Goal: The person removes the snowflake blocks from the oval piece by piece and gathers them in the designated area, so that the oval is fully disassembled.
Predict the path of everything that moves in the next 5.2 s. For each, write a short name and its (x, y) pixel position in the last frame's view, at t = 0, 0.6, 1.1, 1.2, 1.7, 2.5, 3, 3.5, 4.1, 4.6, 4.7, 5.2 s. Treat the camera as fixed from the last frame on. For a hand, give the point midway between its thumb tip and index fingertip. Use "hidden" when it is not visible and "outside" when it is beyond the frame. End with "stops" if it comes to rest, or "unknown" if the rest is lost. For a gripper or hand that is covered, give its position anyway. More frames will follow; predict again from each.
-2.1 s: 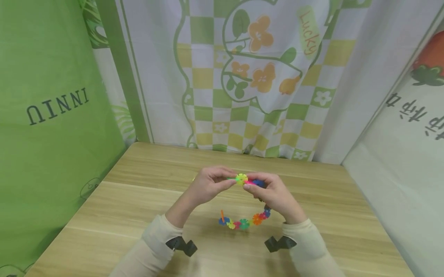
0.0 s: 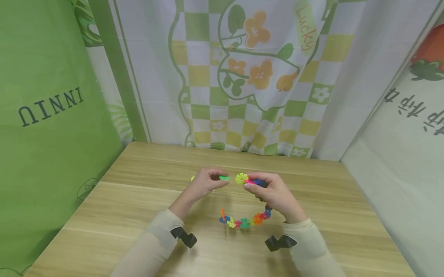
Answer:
green snowflake block: (224, 178) (219, 184) (219, 189) (218, 189) (218, 193) stops
left hand: (232, 178) (227, 184) (226, 189) (225, 190) (223, 190) (232, 179) (240, 181) (243, 183) (246, 186) (244, 185) stops

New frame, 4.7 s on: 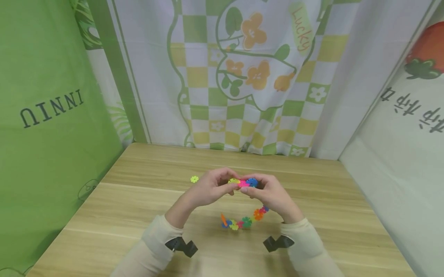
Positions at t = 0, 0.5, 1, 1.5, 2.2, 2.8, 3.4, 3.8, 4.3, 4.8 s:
yellow snowflake block: (234, 182) (234, 183) (234, 183) (230, 182) (228, 181) (229, 190) (227, 202) stops
left hand: (242, 183) (241, 183) (240, 185) (239, 184) (236, 182) (235, 189) (231, 199) (229, 197) (233, 183) (243, 187)

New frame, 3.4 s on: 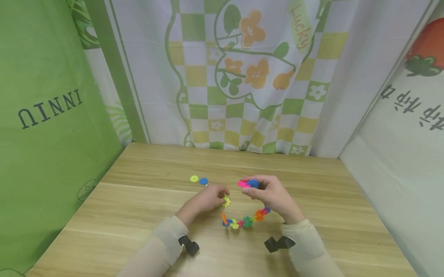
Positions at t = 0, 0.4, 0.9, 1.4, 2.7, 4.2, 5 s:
pink snowflake block: (243, 184) (242, 185) (241, 185) (241, 185) (237, 183) (231, 179) (226, 180)
left hand: (231, 198) (229, 196) (233, 182) (242, 187) (240, 185) (239, 181) (233, 180)

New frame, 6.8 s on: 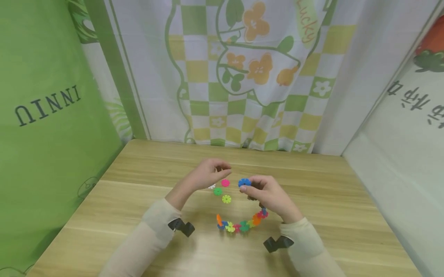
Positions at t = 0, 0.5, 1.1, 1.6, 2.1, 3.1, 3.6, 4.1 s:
blue snowflake block: (244, 183) (243, 184) (244, 187) (242, 187) (235, 183) (233, 182) stops
left hand: (235, 171) (242, 182) (246, 188) (244, 186) (238, 182) (240, 181) (239, 186) (239, 187)

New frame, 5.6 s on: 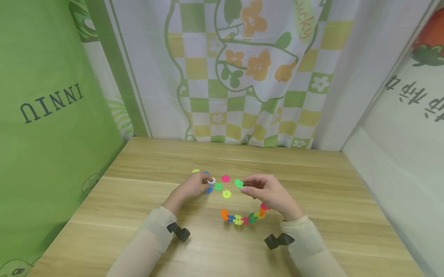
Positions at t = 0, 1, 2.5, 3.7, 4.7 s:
green snowflake block: (239, 183) (238, 184) (234, 183) (232, 182) (205, 174)
left hand: (215, 183) (229, 177) (241, 186) (239, 185) (213, 174)

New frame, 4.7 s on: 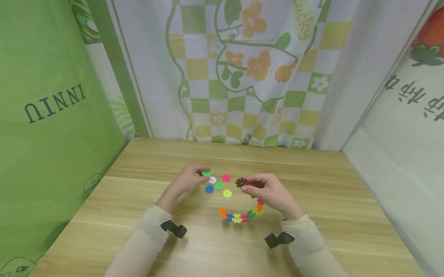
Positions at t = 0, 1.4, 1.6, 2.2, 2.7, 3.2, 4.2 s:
green snowflake block: (206, 174) hidden hidden hidden hidden (199, 181) hidden
left hand: (214, 173) (215, 174) (221, 174) (235, 181) (244, 187) stops

